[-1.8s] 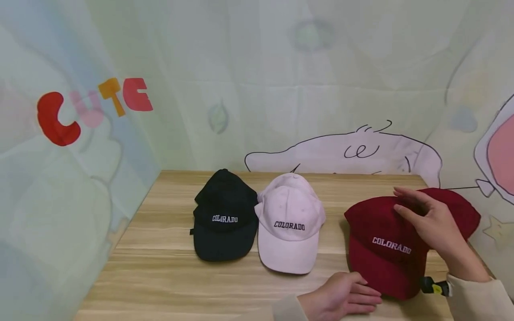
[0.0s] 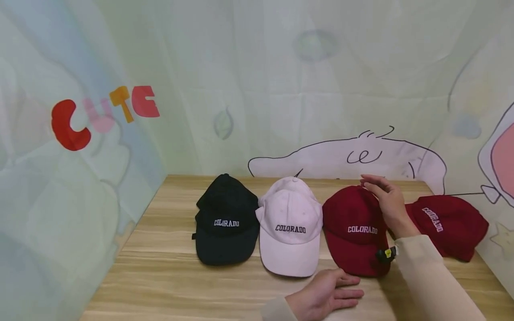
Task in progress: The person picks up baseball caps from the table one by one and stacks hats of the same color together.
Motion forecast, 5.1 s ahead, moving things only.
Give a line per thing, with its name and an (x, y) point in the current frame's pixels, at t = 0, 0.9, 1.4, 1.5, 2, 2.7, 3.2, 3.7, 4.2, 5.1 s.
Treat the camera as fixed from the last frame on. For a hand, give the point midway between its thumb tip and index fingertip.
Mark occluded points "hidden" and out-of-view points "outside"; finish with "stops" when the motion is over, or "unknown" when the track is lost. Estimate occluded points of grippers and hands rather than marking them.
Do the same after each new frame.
red Colorado baseball cap: (442, 225) (432, 223) (434, 225) (434, 225) (433, 228) (444, 226) (451, 224) (431, 235) (394, 236) (366, 231)
left hand: (343, 276) (359, 280) (382, 262) (387, 257) (395, 240) (392, 245) (392, 247) (373, 253) (352, 267) (337, 269)
right hand: (353, 178) (447, 202) (452, 207) (451, 206) (452, 208) (458, 197) (454, 185) (431, 195) (390, 194) (355, 194)

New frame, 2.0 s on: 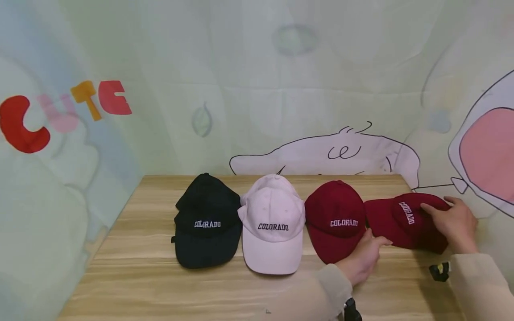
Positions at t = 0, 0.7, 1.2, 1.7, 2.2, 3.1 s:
red Colorado baseball cap: (410, 221) (420, 219) (427, 218) (409, 230) (374, 235) (345, 230)
left hand: (375, 233) (371, 238) (371, 240) (354, 247) (334, 262) (320, 265)
right hand: (426, 200) (431, 189) (427, 178) (407, 188) (369, 189) (336, 190)

